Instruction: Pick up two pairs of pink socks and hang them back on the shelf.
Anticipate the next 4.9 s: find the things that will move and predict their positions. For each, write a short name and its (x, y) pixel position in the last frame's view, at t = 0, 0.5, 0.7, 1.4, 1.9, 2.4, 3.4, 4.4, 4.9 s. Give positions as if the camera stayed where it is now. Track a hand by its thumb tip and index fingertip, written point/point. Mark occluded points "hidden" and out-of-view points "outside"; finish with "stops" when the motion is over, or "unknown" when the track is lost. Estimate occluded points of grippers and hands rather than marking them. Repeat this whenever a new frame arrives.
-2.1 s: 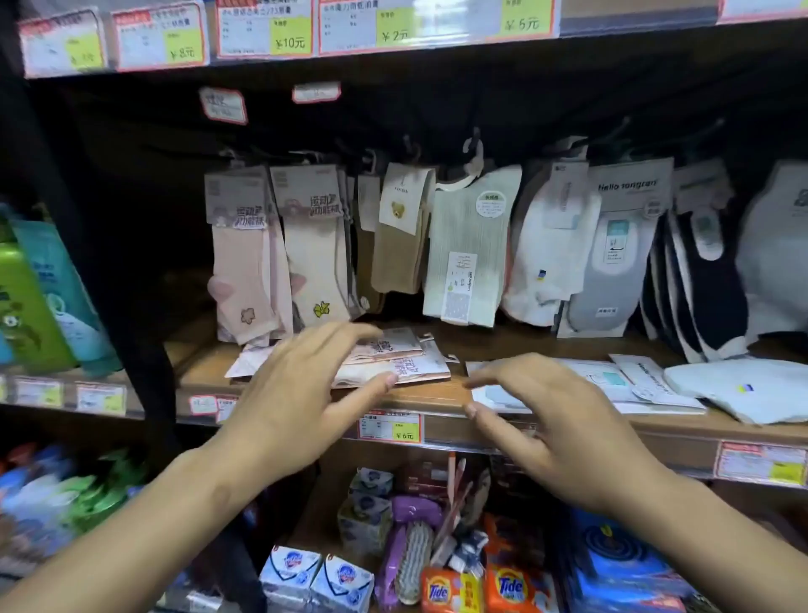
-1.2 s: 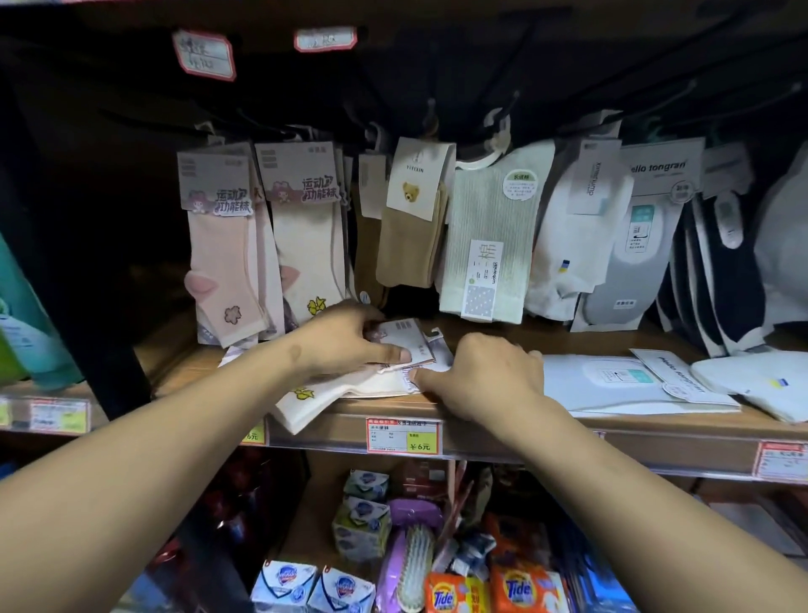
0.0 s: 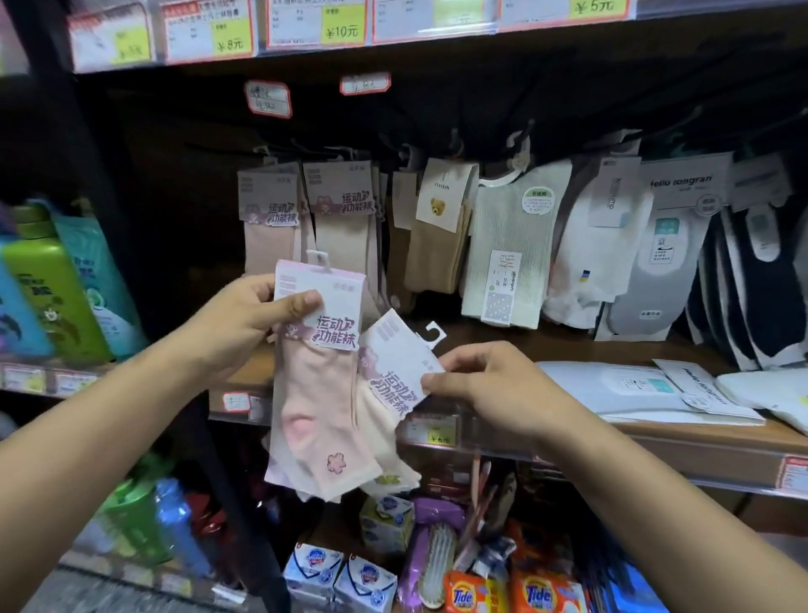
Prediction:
pink socks with flower motif: (318, 379) (287, 367) (285, 379) (204, 301) (264, 239) (285, 260) (282, 264) (280, 262) (284, 257)
pale pink socks with yellow bow: (385, 404) (423, 378) (432, 393) (381, 309) (344, 246) (341, 255) (338, 249) (340, 255) (342, 254)
left hand: (328, 301)/(335, 295) (273, 266)/(292, 255) (274, 281)/(292, 269) (185, 210)/(189, 184) (231, 183)/(232, 145) (278, 189)/(278, 183) (260, 167)/(246, 176) (263, 166)/(264, 182) (264, 152)/(271, 172)
right hand: (421, 381)/(427, 391) (434, 273)/(438, 285) (443, 296)/(446, 286) (402, 195)/(403, 198) (386, 186)/(389, 184) (380, 194)/(387, 185) (373, 184)/(384, 181) (370, 199)/(374, 196) (369, 198)/(374, 195)

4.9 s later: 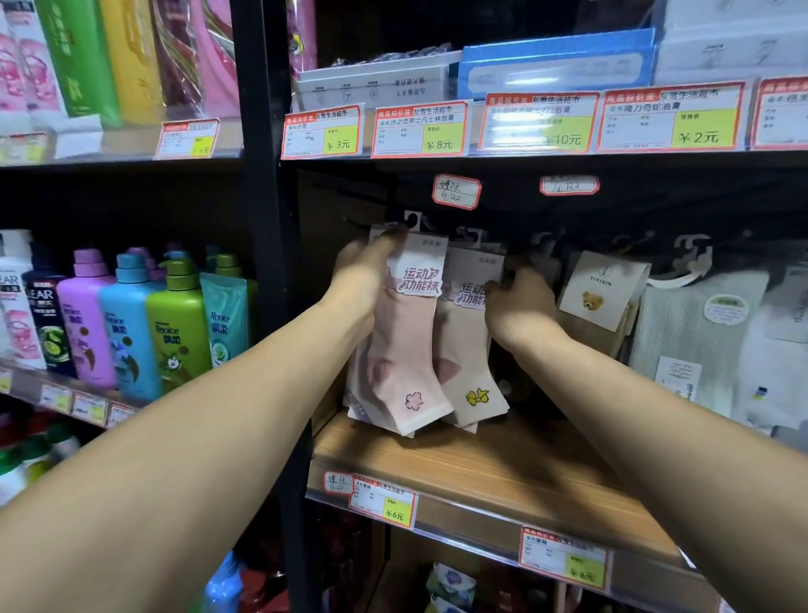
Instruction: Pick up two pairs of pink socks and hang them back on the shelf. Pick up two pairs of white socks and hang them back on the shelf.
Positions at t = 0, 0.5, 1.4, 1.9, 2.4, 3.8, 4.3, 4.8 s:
pink socks with flower motif: (404, 331) (394, 336) (389, 347) (396, 329) (387, 331) (381, 332) (426, 339) (426, 339)
left hand: (405, 231)/(403, 248) (374, 248)/(376, 257) (380, 254)/(388, 265) (389, 232)/(385, 251) (365, 247)/(379, 254) (382, 277)/(355, 261) (535, 356)/(537, 365) outside
right hand: (498, 281)/(498, 276) (497, 281)/(496, 273) (495, 282)/(492, 274) (494, 281)/(492, 273) (493, 280)/(493, 274) (471, 315)/(494, 285) (678, 399)/(661, 347) outside

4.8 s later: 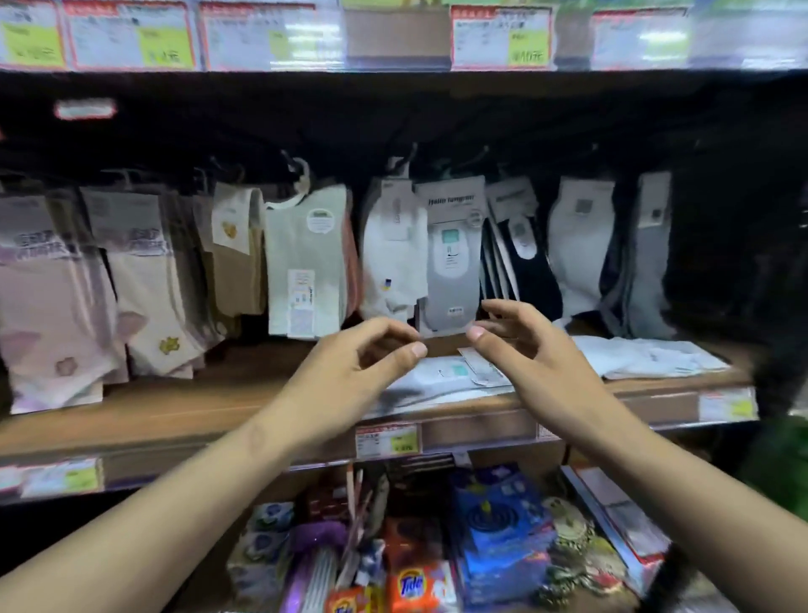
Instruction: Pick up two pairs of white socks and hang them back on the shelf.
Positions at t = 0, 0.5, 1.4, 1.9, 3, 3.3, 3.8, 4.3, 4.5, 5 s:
white ankle socks with blue-yellow logo: (612, 358) (612, 358) (628, 351) (609, 354) (558, 309) (540, 285) (489, 269) (423, 357) (423, 375) (463, 264)
white ankle socks with blue-yellow logo: (663, 356) (663, 356) (658, 353) (635, 350) (622, 328) (596, 290) (592, 286) (572, 307) (564, 311) (541, 298)
left hand: (421, 347)/(425, 346) (538, 339)/(525, 318) (586, 374)/(556, 338) (544, 362)/(549, 334) (513, 302)/(516, 302) (491, 264)/(490, 258) (444, 233)/(448, 225) (390, 306)/(391, 302) (393, 338)/(403, 336) (437, 245)/(441, 232)
right hand: (471, 332)/(475, 304) (621, 344)/(621, 325) (649, 352)/(679, 368) (646, 353)/(674, 343) (625, 309)/(632, 301) (610, 267)/(612, 255) (581, 226)/(581, 216) (556, 236)/(554, 228) (546, 246)/(544, 236) (530, 257)/(531, 222)

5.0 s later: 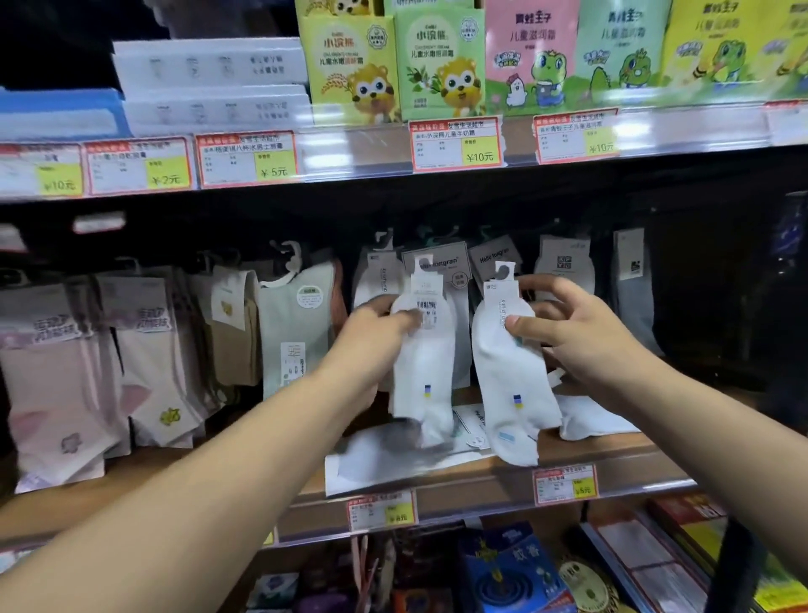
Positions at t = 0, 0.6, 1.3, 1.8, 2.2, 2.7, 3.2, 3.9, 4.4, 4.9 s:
white ankle socks with blue-yellow logo: (424, 356) (388, 322) (383, 320) (384, 351) (385, 347) (415, 358) (394, 329) (396, 321) (391, 313) (353, 317)
white ankle socks with blue-yellow logo: (511, 373) (493, 370) (482, 379) (487, 379) (490, 379) (500, 377) (501, 385) (490, 399) (468, 387) (453, 349)
left hand: (420, 314)/(425, 302) (375, 279)/(370, 268) (362, 282)/(355, 270) (415, 313)/(406, 322) (401, 302)/(419, 291) (419, 313)/(427, 301) (396, 259)/(390, 260) (372, 262)/(370, 269) (373, 302)/(366, 290) (377, 369)/(371, 310)
right hand: (509, 323)/(509, 289) (488, 319)/(488, 283) (471, 328)/(473, 294) (476, 329)/(478, 294) (480, 329)/(482, 294) (492, 329)/(490, 294) (490, 334)/(488, 300) (479, 349)/(476, 313) (461, 336)/(462, 301) (449, 297)/(446, 279)

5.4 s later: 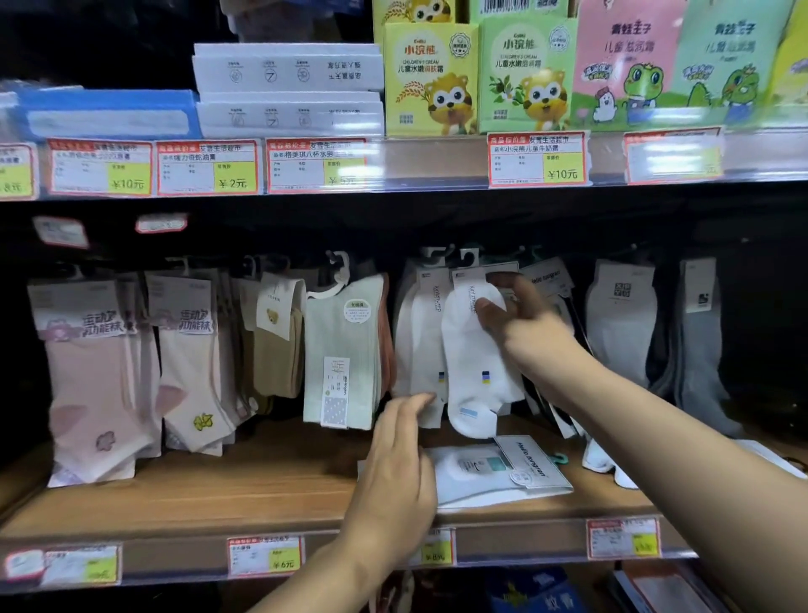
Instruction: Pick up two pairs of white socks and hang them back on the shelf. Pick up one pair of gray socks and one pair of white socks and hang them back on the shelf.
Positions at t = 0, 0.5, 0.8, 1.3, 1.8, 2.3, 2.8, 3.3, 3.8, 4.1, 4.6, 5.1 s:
white ankle socks with blue-yellow logo: (477, 351) (449, 347) (439, 343) (465, 325) stops
gray socks on white card: (467, 474) (467, 474) (467, 474) (467, 474) (467, 474) (524, 491) (511, 496) (524, 476) (571, 400) (543, 395) (539, 453) (587, 492)
plain white socks with paper label: (745, 455) (745, 455) (745, 455) (745, 455) (745, 455) (745, 473) (730, 470) (748, 441) outside (792, 454) outside outside
left hand: (418, 446)/(440, 395) (420, 463)/(441, 438) (416, 457)/(423, 455) (430, 459)/(430, 459) (482, 471)/(485, 458) (567, 491)/(523, 434) (574, 505)/(527, 397) (545, 416)/(536, 399) (533, 304)/(530, 287) (497, 287)/(492, 274) (481, 332)/(473, 316) (504, 367)/(506, 352)
right hand: (480, 297)/(477, 283) (456, 288)/(453, 266) (450, 297)/(451, 277) (482, 326)/(486, 318) (739, 404)/(729, 410) (759, 444)/outside (722, 465)/(794, 434) (724, 397)/(706, 395) (749, 346)/(728, 335) (729, 363)/(704, 356) (802, 381)/(777, 371) outside/(789, 385)

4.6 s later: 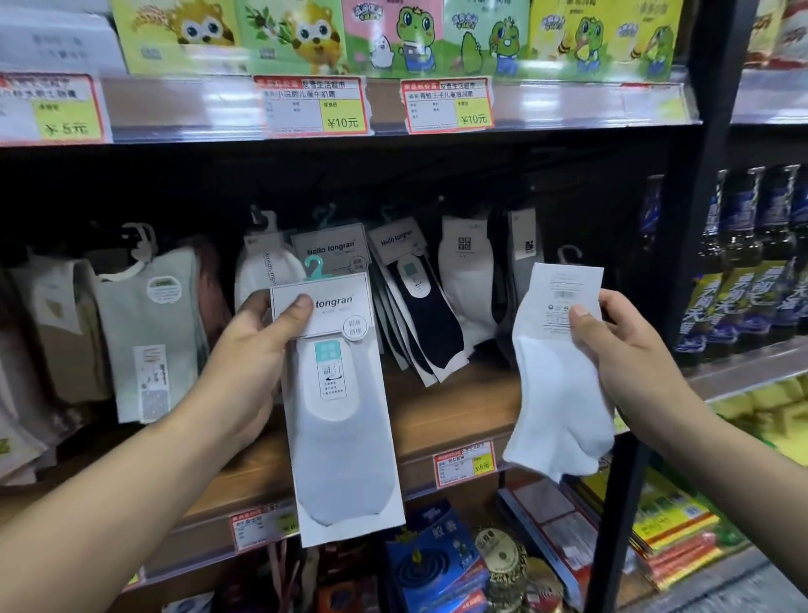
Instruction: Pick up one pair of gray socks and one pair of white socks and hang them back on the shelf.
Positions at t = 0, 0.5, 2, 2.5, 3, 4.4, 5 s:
gray socks on white card: (338, 407) (367, 435) (390, 335) (367, 318) (355, 316) (342, 293) (346, 305)
plain white socks with paper label: (559, 373) (590, 384) (527, 350) (525, 368) (524, 379) (590, 357) (592, 341)
left hand: (309, 297)/(307, 282) (338, 329)/(343, 315) (353, 244)/(354, 242) (320, 239)/(283, 218) (307, 251)/(279, 229) (362, 263)/(291, 248) (399, 296)/(360, 244)
right hand: (576, 306)/(562, 300) (585, 318)/(570, 311) (524, 301)/(518, 303) (525, 327)/(521, 324) (522, 335)/(510, 328) (592, 309)/(572, 306) (578, 281)/(563, 279)

